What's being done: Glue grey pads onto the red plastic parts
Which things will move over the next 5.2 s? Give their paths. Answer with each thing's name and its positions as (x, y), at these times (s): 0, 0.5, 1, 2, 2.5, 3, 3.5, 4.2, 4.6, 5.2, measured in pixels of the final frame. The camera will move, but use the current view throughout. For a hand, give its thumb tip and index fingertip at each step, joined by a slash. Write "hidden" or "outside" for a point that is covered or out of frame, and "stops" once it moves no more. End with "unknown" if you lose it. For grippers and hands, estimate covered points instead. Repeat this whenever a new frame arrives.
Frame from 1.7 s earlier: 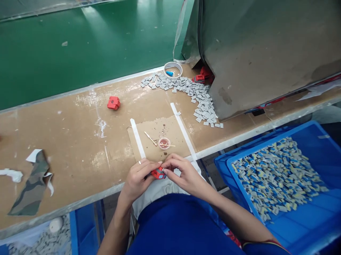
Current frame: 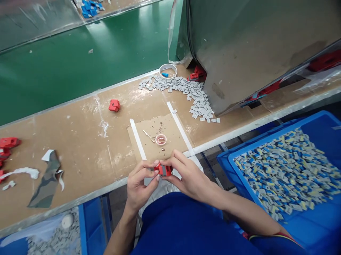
red plastic part: (164, 169) (166, 165) (159, 164) (288, 97) (274, 95) stops
red plastic part: (114, 106) (114, 106) (114, 106) (123, 128) (130, 143) (138, 151) (145, 158) (149, 155) (149, 155) (146, 153)
thin glue stick: (165, 141) (165, 141) (165, 141) (165, 141) (165, 141) (161, 142) (161, 136) (153, 148) (153, 149) (162, 140)
left hand: (158, 174)/(157, 178) (160, 174)/(161, 167) (161, 168)/(164, 157) unknown
right hand: (162, 175)/(159, 167) (163, 174)/(162, 162) (166, 166)/(163, 166) (286, 99)/(283, 103) (242, 127)/(241, 128) (165, 146)/(158, 144) (163, 136)/(161, 139) (161, 149)/(161, 151) (157, 149)/(158, 152) (164, 142)/(163, 141)

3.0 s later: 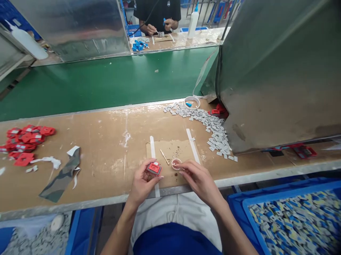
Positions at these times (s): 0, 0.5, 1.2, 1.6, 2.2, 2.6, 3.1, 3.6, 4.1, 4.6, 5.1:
red plastic part: (154, 169) (159, 177) (163, 176) (163, 176) (160, 172) (159, 172) (160, 173) (161, 174) (160, 176) (161, 186) (161, 188)
thin glue stick: (178, 166) (180, 161) (173, 172) (173, 173) (181, 165) (181, 162) stops
small grey pad: hidden hidden hidden hidden hidden hidden hidden (198, 161) (201, 164) (187, 182) (167, 185)
left hand: (163, 176)/(157, 161) (166, 183)/(160, 171) (163, 177)/(164, 172) (162, 177)/(164, 171) (161, 177)/(160, 170) (161, 176)/(160, 169) (161, 176)/(161, 169) (160, 177)/(161, 168) (159, 178)/(160, 168) (162, 190)/(162, 179) (163, 190)/(166, 178)
right hand: (182, 171)/(175, 167) (183, 161)/(180, 163) (180, 174)/(180, 176) (176, 173)/(176, 177) (182, 167)/(180, 165) (213, 152)/(210, 148) (213, 150)/(208, 149) (199, 161)/(198, 162) (202, 165)/(198, 160) (187, 181)/(183, 177) (167, 183)/(168, 188)

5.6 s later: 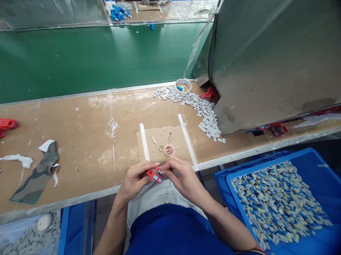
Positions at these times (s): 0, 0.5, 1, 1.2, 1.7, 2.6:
red plastic part: (155, 175) (155, 177) (158, 182) (159, 186) (158, 177) (159, 174)
left hand: (156, 176)/(159, 166) (156, 176)/(161, 168) (158, 181)/(164, 174) (158, 183)/(166, 180) (157, 180)/(159, 173) (154, 177)/(154, 176)
right hand: (161, 169)/(161, 175) (164, 174)/(162, 179) (161, 180)/(166, 184) (161, 185)/(168, 188) (162, 181)/(163, 169) (157, 177)/(154, 170)

